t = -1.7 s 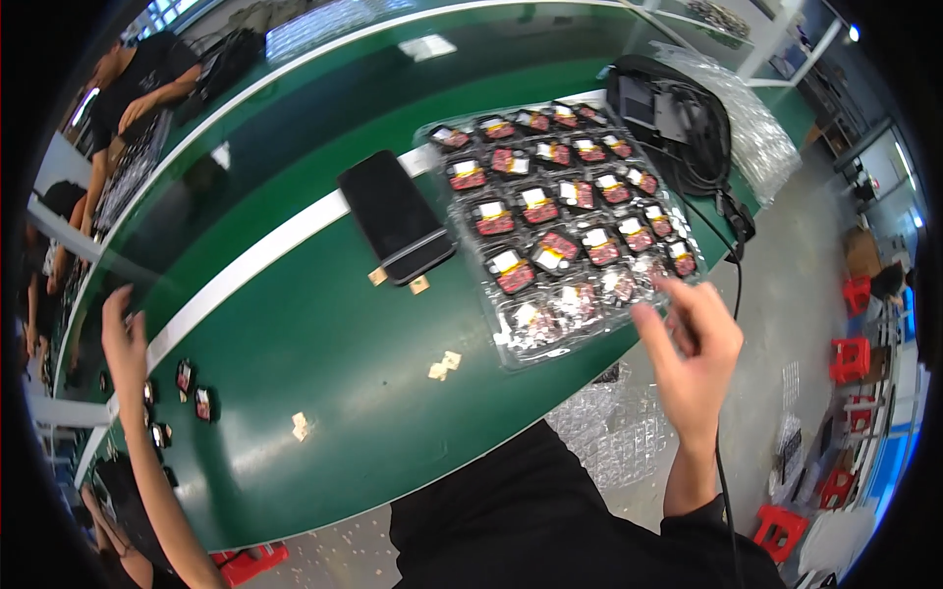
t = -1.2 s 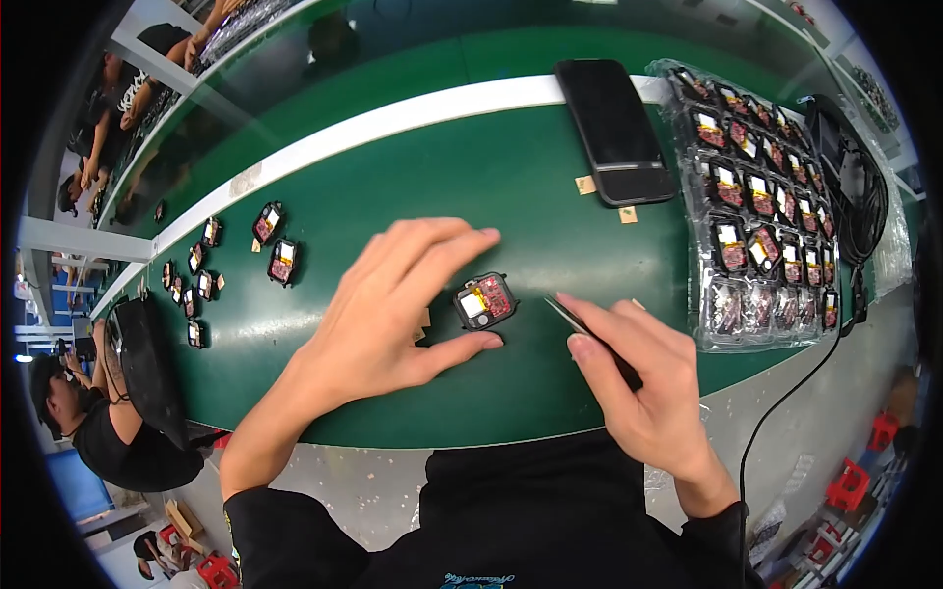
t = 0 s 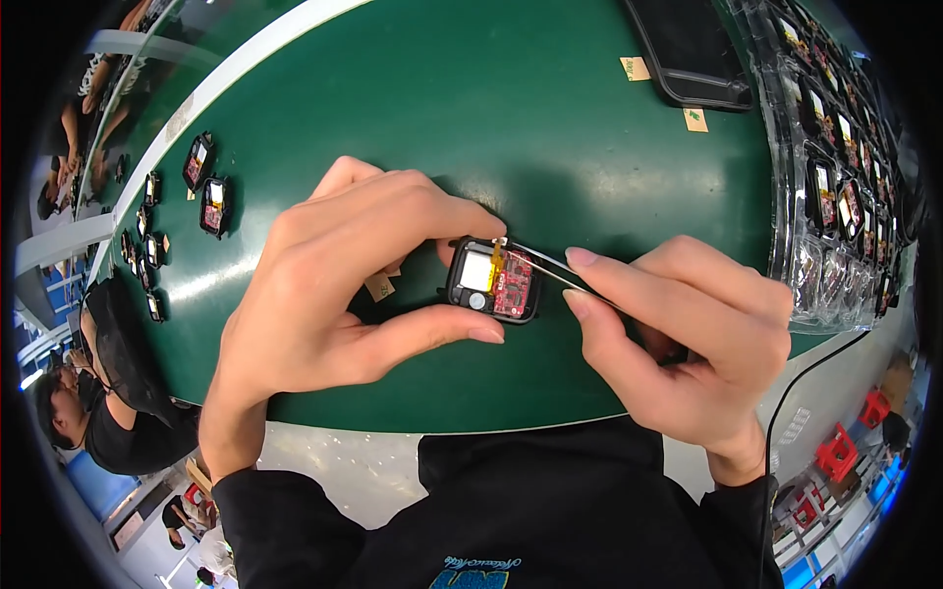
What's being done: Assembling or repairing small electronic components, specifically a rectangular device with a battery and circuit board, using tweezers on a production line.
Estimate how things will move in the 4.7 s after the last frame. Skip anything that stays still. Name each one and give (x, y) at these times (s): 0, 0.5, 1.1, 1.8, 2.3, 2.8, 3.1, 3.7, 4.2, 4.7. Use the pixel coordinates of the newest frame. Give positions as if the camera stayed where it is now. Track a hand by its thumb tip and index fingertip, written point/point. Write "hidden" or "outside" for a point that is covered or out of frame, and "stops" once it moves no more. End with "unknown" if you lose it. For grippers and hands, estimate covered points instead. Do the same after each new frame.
metal tweezers: (578, 283) (558, 280) (559, 287) (564, 289) (603, 291) (565, 388) (565, 372) (595, 368) (571, 365) (634, 362)
small black device with red circuit board: (494, 280) (483, 288) (483, 296) (479, 296) (483, 279) (725, 189) (878, 291) (869, 303) stops
small black device with red circuit board: hidden hidden hidden hidden hidden hidden hidden (118, 129) (197, 47) (521, 223)
left hand: (475, 354)/(482, 226) (463, 365)/(471, 233) (472, 374)/(476, 251) (467, 365)/(470, 248) (462, 344)/(478, 232) (675, 252)/(733, 117) (861, 306)/(883, 261) outside (203, 64)/(206, 31) (482, 266)/(522, 166)
right hand: (598, 293)/(579, 255) (591, 292)/(573, 260) (589, 297)/(568, 269) (581, 293)/(568, 274) (607, 295)/(605, 269) (561, 402)/(549, 378) (556, 391)/(543, 364) (575, 372)/(573, 347) (556, 375)/(549, 348) (603, 366)/(602, 332)

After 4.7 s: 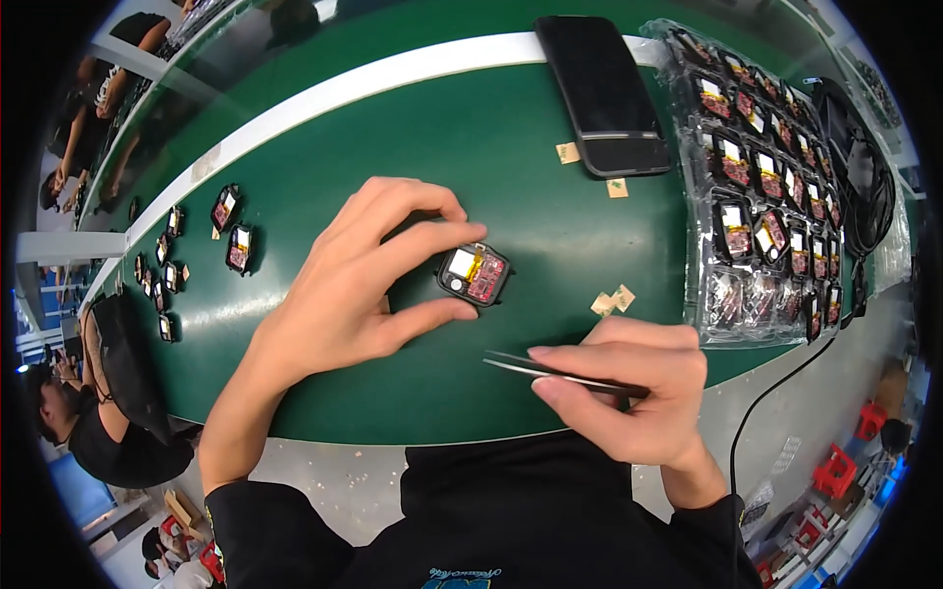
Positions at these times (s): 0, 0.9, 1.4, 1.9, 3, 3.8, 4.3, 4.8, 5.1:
metal tweezers: (567, 377) (538, 312) (515, 306) (512, 316) (509, 392) (525, 393) (530, 384) (551, 378) (554, 371)
small black device with red circuit board: (474, 274) (470, 305) (466, 310) (456, 322) (453, 297) (790, 314) stops
left hand: (452, 309)/(480, 233) (455, 372)/(465, 265) (448, 371)/(458, 270) (432, 386)/(454, 285) (443, 330)/(456, 255) (679, 202)/(714, 174) (180, 155)/(175, 150) (432, 319)/(480, 194) (412, 305)/(423, 211)
right hand: (544, 383)/(538, 353) (543, 317)/(529, 291) (541, 320)/(521, 293) (538, 324)/(520, 305) (521, 403)/(510, 383) (519, 407)/(509, 388) (516, 391)/(510, 371) (533, 378)/(525, 357) (536, 372)/(528, 347)

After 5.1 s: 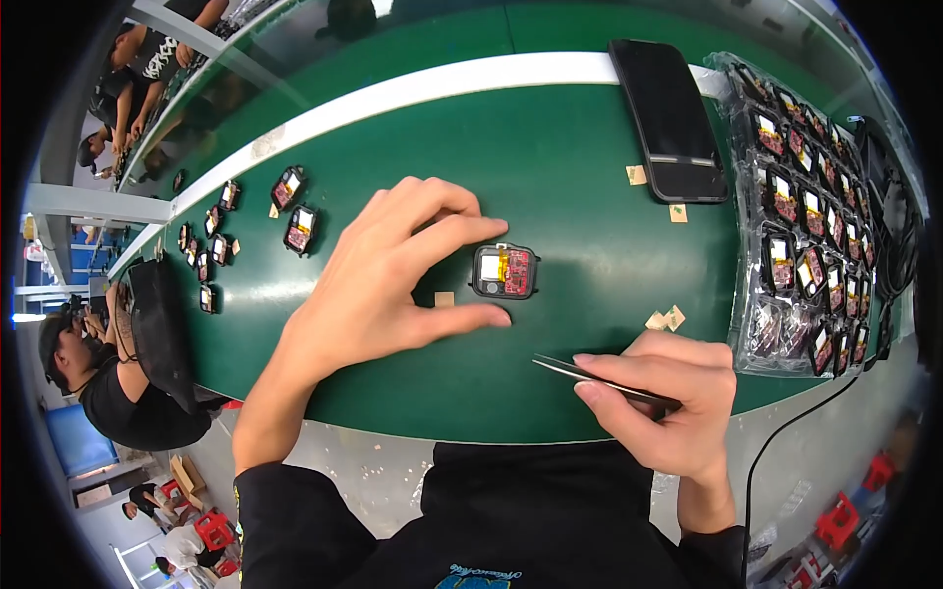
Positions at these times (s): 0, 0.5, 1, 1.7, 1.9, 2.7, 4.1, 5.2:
metal tweezers: (604, 383) (606, 348) (597, 345) (571, 341) (570, 342) (580, 364) (568, 421) (611, 380)
small black device with red circuit board: (504, 271) (529, 334) (530, 334) (519, 343) (520, 344) (521, 339) (797, 346) (797, 346)
left hand: (471, 307)/(495, 217) (511, 376)/(534, 301) (510, 383)/(531, 295) (495, 394)/(521, 307) (496, 394)/(520, 311) (499, 377)/(524, 305) (229, 141)/(220, 139) (485, 313)/(495, 245)
right hand: (586, 383)/(584, 358) (598, 347)/(592, 331) (604, 350)/(597, 323) (592, 353)/(581, 331) (590, 352)/(578, 330) (597, 378)/(598, 360) (557, 429)/(547, 408) (589, 384)/(588, 354)

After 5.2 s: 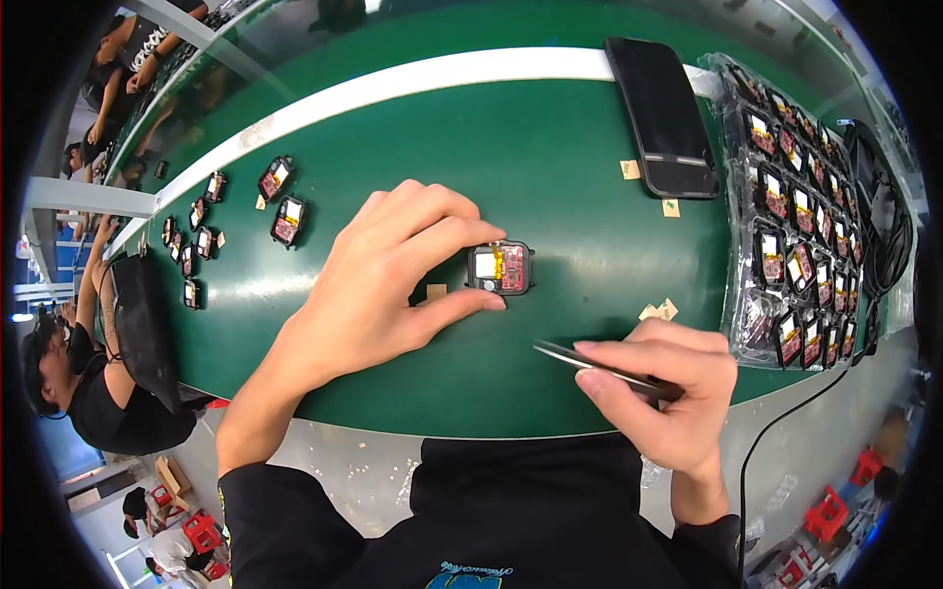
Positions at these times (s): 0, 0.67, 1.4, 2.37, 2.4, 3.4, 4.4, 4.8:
metal tweezers: (607, 370) (574, 324) (558, 319) (547, 315) (548, 314) (565, 376) hidden hidden
small black device with red circuit board: (500, 268) (508, 318) (501, 318) (496, 317) (496, 317) (493, 310) (559, 225) (694, 272)
left hand: (477, 304)/(489, 235) (486, 363)/(515, 276) (476, 367)/(495, 280) (479, 378)/(489, 285) (480, 379)/(489, 285) (469, 343)/(496, 274) (567, 270)/(561, 177) (691, 316)/(699, 234)
right hand: (584, 374)/(584, 344) (575, 328)/(565, 306) (575, 331)/(563, 307) (573, 331)/(560, 315) (573, 331)/(560, 315) (583, 395)/(596, 363) (631, 384)/(625, 401) (623, 386)/(620, 391)

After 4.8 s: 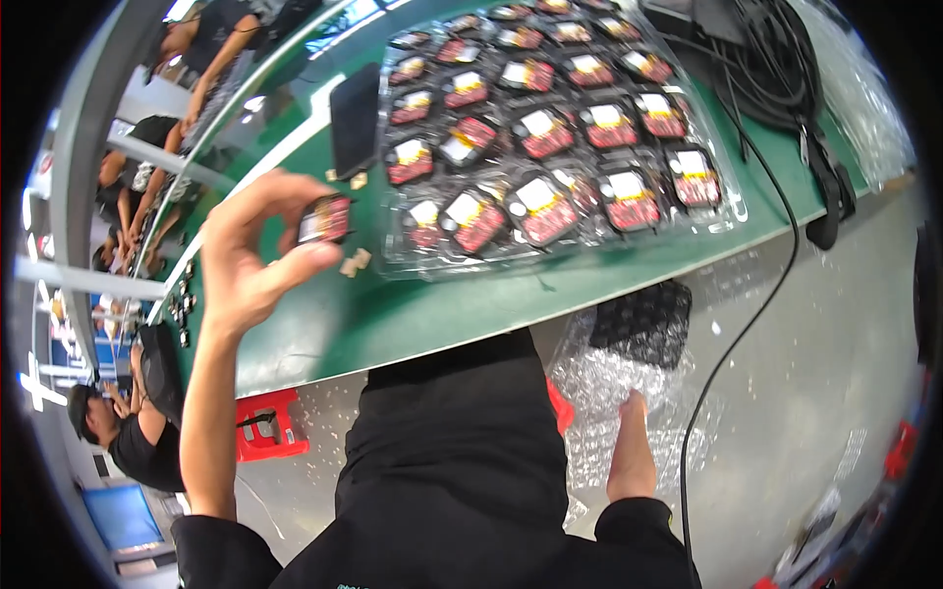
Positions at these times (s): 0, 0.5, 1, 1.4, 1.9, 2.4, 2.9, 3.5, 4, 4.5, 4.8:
metal tweezers: hidden hidden hidden hidden hidden (491, 271) (499, 277) (348, 318) (284, 336) (314, 281) (314, 280)
small black device with red circuit board: (324, 221) (374, 224) (403, 226) (377, 232) stops
small black device with red circuit board: hidden hidden hidden hidden (146, 246) (146, 246) (173, 216) (223, 262) (272, 271) (331, 304) (336, 306)
clear plastic compartment tray: (641, 405) (667, 429) (800, 488) hidden hidden (353, 69) (384, 90) (449, 117) stops
left hand: (338, 255)/(322, 193) (355, 264)/(387, 182) (389, 255)/(419, 222) (268, 296)/(351, 52) (358, 35)/outside (238, 184)/(227, 168) (215, 202)/(211, 191) (294, 294)/(281, 230) (298, 300)/(290, 248) (292, 325)/(295, 268) (291, 325)/(293, 263)
right hand: (634, 384)/(632, 390) (659, 418)/(646, 420) (805, 529)/(796, 523) unknown

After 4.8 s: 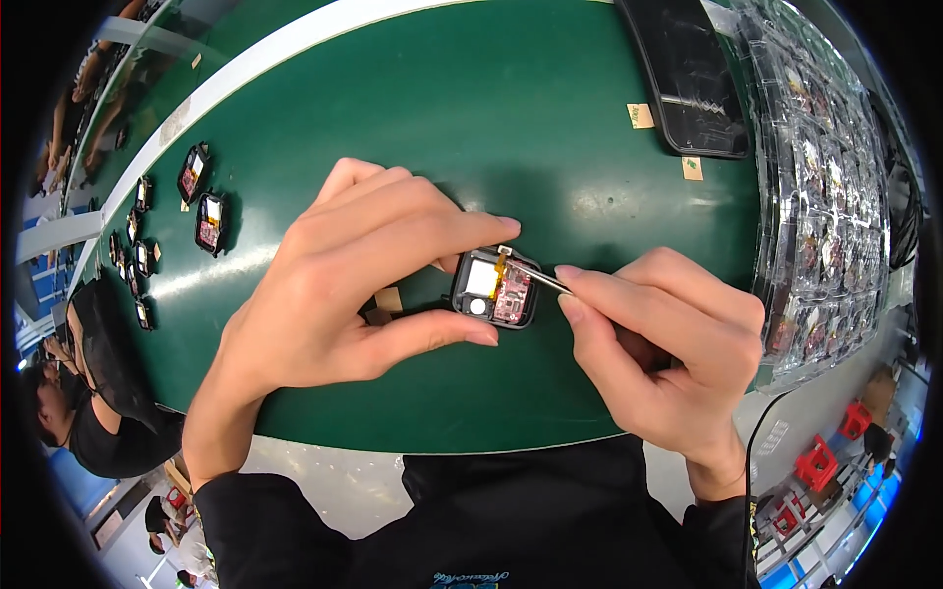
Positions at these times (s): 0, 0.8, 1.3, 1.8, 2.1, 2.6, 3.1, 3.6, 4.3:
metal tweezers: (560, 287) (552, 297) (551, 298) (545, 299) (545, 301) (546, 300) (546, 306) (583, 378) (570, 372)
small black device with red circuit board: (495, 290) (482, 308) (482, 306) (481, 311) (481, 311) (483, 312) (482, 313) (485, 277) (865, 212)
left hand: (478, 351)/(493, 233) (461, 381)/(475, 258) (468, 383)/(472, 261) (468, 382)/(471, 263) (472, 380)/(469, 262) (468, 379)/(467, 262) (464, 370)/(466, 263) (458, 304)/(473, 220) (808, 242)/(854, 171)
right hand: (584, 306)/(575, 274) (579, 310)/(563, 283) (581, 307)/(565, 280) (577, 312)/(557, 288) (576, 308)/(559, 286) (574, 310)/(555, 292) (572, 315)/(555, 294) (588, 384)/(594, 361) (565, 380)/(560, 356)

